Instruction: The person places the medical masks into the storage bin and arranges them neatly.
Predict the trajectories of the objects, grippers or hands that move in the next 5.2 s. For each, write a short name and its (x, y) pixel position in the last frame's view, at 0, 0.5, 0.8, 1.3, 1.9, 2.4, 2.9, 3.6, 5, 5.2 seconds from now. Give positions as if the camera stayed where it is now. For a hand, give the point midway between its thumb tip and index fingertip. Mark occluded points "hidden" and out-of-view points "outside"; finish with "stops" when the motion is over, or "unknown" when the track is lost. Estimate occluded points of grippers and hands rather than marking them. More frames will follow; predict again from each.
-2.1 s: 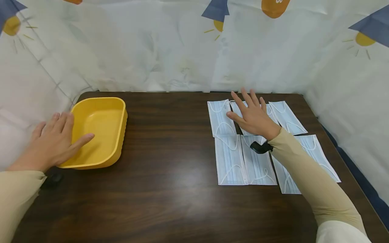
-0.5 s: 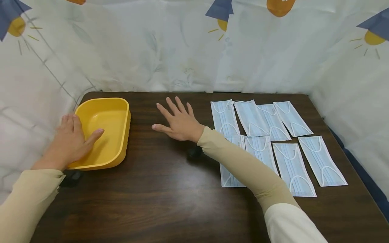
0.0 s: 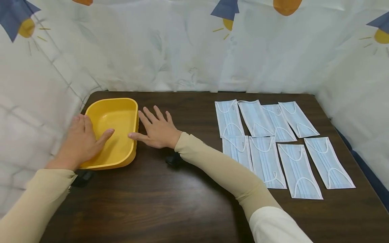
yellow plastic storage bin: (109, 133) (114, 133) (115, 134) (115, 135) (122, 135) (133, 136) (143, 136) (162, 137) (180, 137) (180, 136)
left hand: (89, 123) (92, 124) (85, 119) (82, 127) (89, 128) (99, 128) (111, 128) (129, 130) (148, 129) (148, 129)
right hand: (127, 122) (126, 119) (126, 117) (134, 121) (142, 127) (153, 129) (164, 131) (180, 130) (198, 132) (198, 132)

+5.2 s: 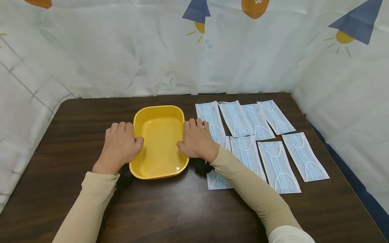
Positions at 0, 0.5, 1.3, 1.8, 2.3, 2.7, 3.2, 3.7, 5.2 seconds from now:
right hand: (178, 136) (178, 136) (199, 101) (213, 99) (217, 103) (217, 105) (214, 111) (216, 111) (217, 112)

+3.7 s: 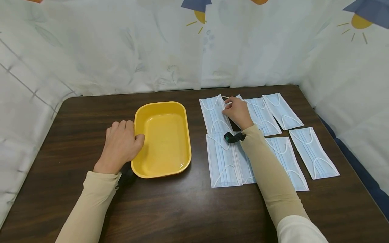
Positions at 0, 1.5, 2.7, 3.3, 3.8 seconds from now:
light blue medical mask: (215, 115) (216, 115) (219, 107) (219, 100) (214, 98)
right hand: (220, 106) (221, 107) (224, 100) (225, 93) (221, 91)

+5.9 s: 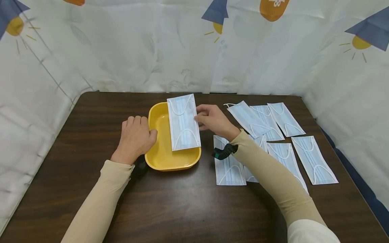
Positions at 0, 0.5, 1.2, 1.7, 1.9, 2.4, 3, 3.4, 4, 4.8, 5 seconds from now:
light blue medical mask: (184, 122) (175, 126) (174, 133) (170, 138) (172, 141) (175, 143) stops
right hand: (187, 116) (177, 118) (170, 123) (169, 119) (170, 116) (170, 114) (183, 106) (198, 103) (216, 118) (230, 124) (229, 127)

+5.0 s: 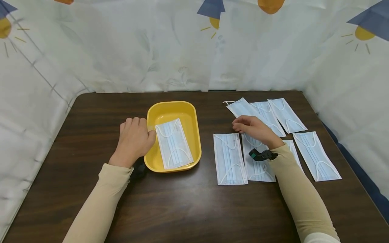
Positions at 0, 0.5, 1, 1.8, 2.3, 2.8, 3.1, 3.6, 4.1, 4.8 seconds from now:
light blue medical mask: (230, 159) (231, 158) (230, 160) (229, 160) (227, 156) (226, 156) (227, 153) (224, 152) (224, 151) (224, 144)
right hand: (229, 125) (225, 135) (225, 138) (223, 136) (222, 137) (224, 143) (223, 139) (223, 141) (222, 139) (225, 131)

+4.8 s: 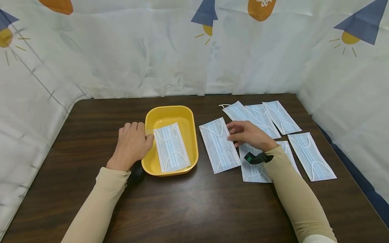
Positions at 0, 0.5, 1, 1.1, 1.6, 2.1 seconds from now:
light blue medical mask: (219, 145) (221, 136) (219, 125) (218, 124) (208, 122) (206, 117)
right hand: (221, 133) (225, 126) (225, 116) (224, 115) (211, 112) (203, 106)

